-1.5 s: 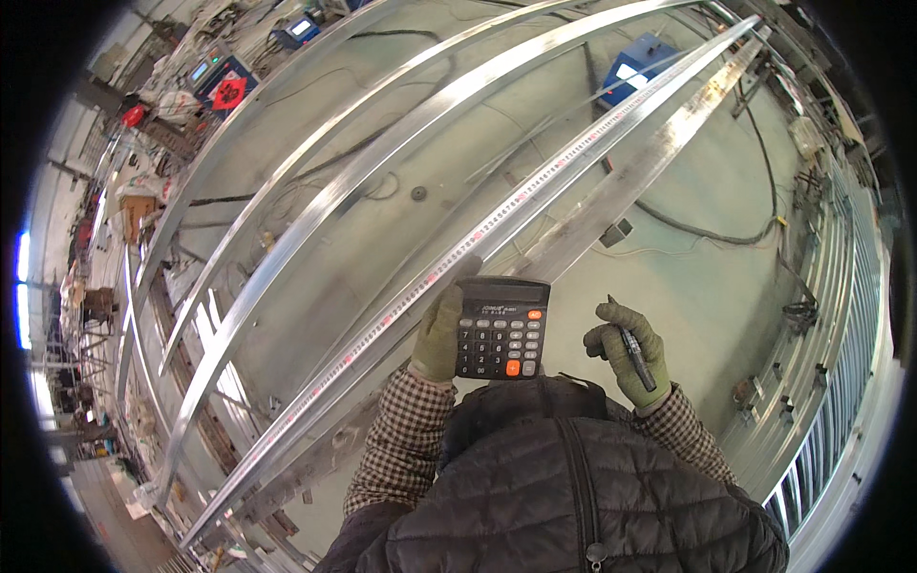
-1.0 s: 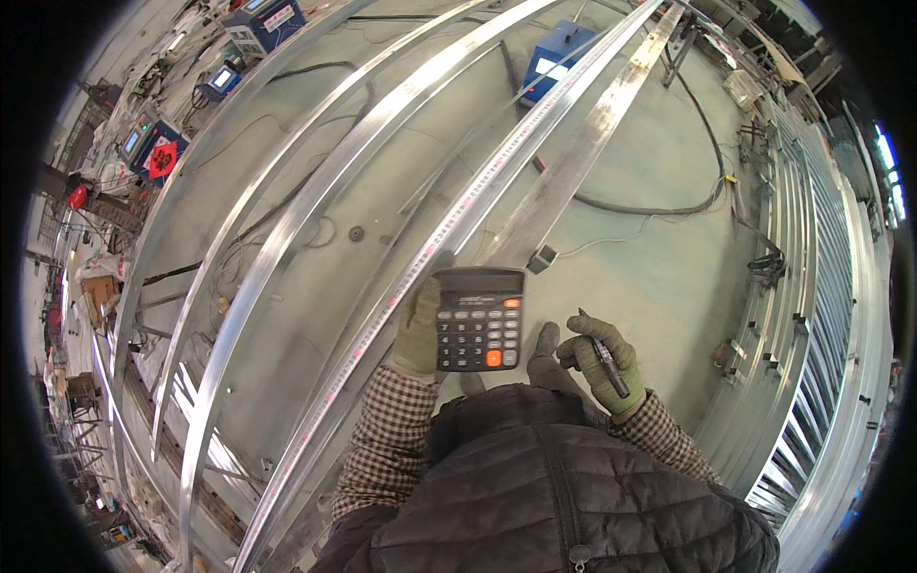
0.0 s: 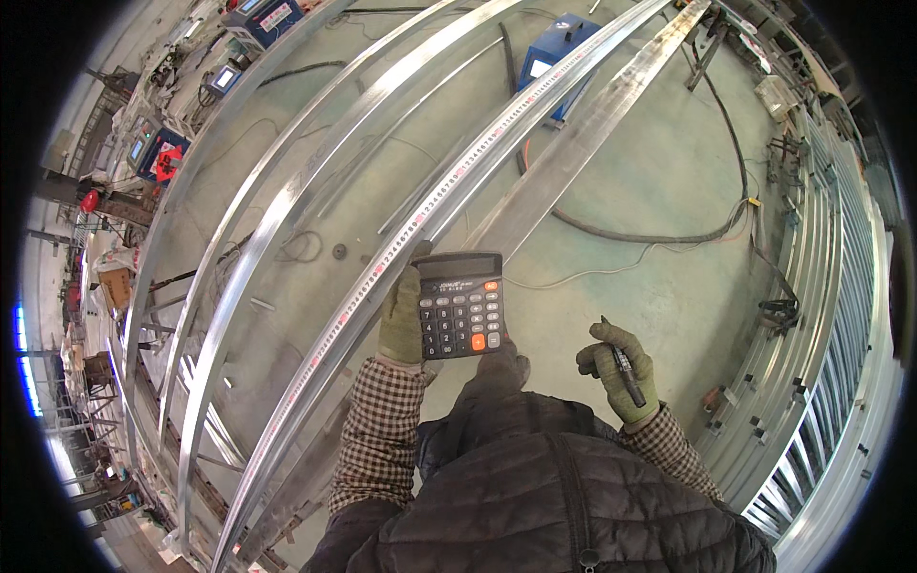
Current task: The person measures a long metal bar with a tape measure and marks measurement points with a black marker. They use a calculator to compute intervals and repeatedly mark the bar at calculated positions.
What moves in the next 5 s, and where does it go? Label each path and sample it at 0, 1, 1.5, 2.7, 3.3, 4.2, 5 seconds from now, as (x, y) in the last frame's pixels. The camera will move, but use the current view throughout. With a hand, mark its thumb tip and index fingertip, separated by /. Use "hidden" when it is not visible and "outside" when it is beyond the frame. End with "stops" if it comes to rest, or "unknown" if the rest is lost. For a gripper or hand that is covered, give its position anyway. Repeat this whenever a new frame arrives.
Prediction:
black calculator: (460, 305) (439, 248) (420, 255) (409, 296) (410, 298) (408, 312) (406, 317)
black marker pen: (626, 371) (553, 220) (552, 185) (537, 181) (529, 169) (542, 152) (540, 151)
left hand: (412, 268)/(433, 250) (372, 254)/(408, 228) (352, 262)/(387, 234) (347, 309)/(378, 286) (345, 310)/(374, 292) (340, 325)/(366, 302) (339, 327)/(362, 307)
right hand: (599, 350)/(595, 330) (531, 231)/(512, 234) (523, 201)/(497, 186) (504, 201)/(493, 188) (499, 191)/(492, 178) (507, 170)/(502, 159) (507, 168)/(502, 157)

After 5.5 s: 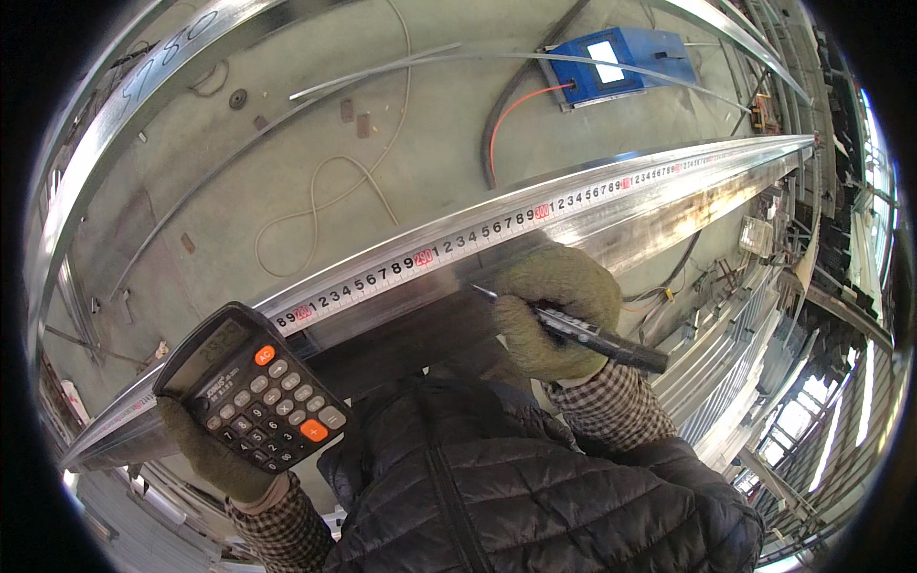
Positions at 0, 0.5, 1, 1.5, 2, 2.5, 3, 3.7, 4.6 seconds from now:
black calculator: (251, 388) (253, 386) (252, 382) (320, 427) (430, 429) (555, 404) (562, 398) (558, 387) (551, 385)
black marker pen: (573, 328) (562, 332) (597, 330) (555, 444) (605, 507) (603, 511) (664, 468) (655, 475) (649, 468)
left hand: (159, 403)/(187, 349) (163, 398)/(195, 344) (163, 395)/(203, 338) (163, 428)/(254, 326) (221, 464)/(395, 320) (396, 454)/(567, 292) (387, 426)/(597, 271) (401, 375)/(579, 278) (386, 379)/(571, 270)
right hand: (490, 300)/(502, 291) (473, 294)/(483, 279) (519, 293)/(526, 271) (478, 430)/(492, 399) (552, 496)/(558, 528) (546, 510)/(563, 543) (603, 472)/(635, 467) (581, 491)/(605, 494) (582, 470)/(631, 485)

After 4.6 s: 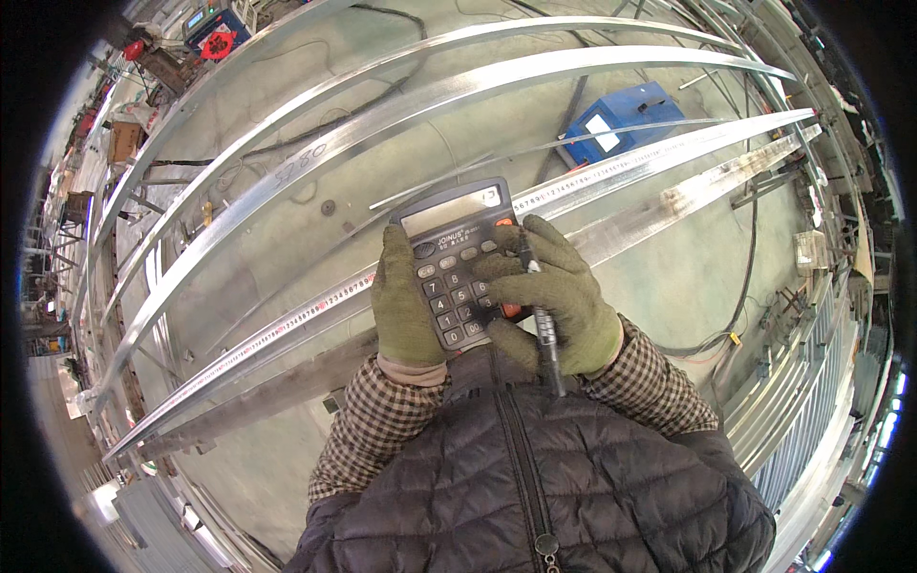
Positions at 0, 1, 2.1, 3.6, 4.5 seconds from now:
black calculator: (463, 262) (486, 252) (419, 282) (390, 331) (385, 311)
black marker pen: (542, 314) (630, 281) (604, 236) (606, 238) (597, 240)
left hand: (385, 227)/(459, 212) (410, 219)/(464, 205) (354, 272)/(390, 253) (320, 323)/(354, 303) (319, 294)/(355, 279)
right hand: (500, 324)/(497, 290) (590, 289)/(586, 259) (567, 239)/(562, 229) (572, 255)/(568, 249) (555, 236)/(558, 226)

